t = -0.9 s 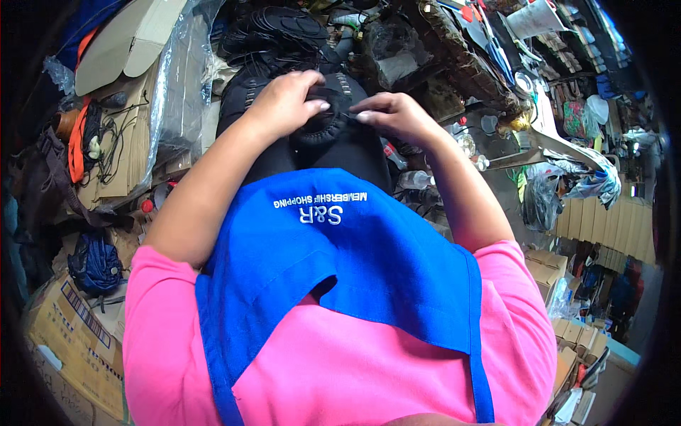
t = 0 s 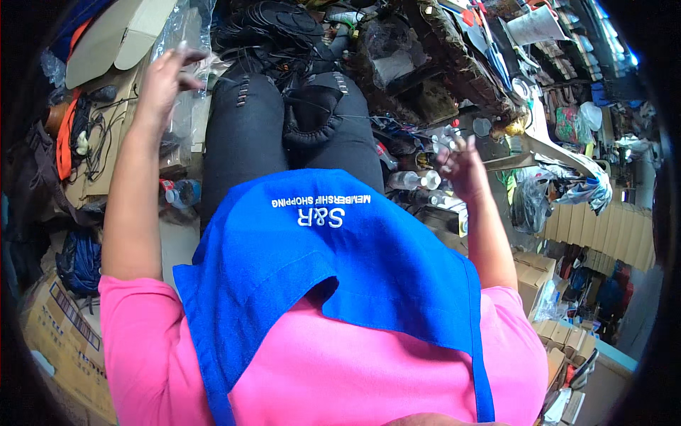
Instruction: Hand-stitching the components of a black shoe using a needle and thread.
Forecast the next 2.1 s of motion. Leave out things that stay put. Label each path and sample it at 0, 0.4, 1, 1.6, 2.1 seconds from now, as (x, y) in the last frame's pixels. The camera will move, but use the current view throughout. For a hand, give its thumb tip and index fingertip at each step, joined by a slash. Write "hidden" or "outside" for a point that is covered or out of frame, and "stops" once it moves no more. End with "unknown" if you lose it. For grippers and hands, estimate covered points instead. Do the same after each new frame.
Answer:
black shoe: (312, 115) (311, 116) (310, 116) (310, 121) (307, 128)
metal sewing needle: hidden hidden (362, 104) (353, 112) (341, 112)
black thread: (367, 125) (360, 125) (350, 126) (349, 132) (348, 137)
left hand: (195, 40)/(209, 58) (327, 100)/(328, 91) (327, 102)/(333, 99) (325, 109)/(334, 105) (323, 115)/(333, 110)
right hand: (458, 140)/(442, 140) (346, 114)/(354, 111) (380, 120)/(376, 116) (371, 122)/(355, 111) (361, 121)/(346, 113)

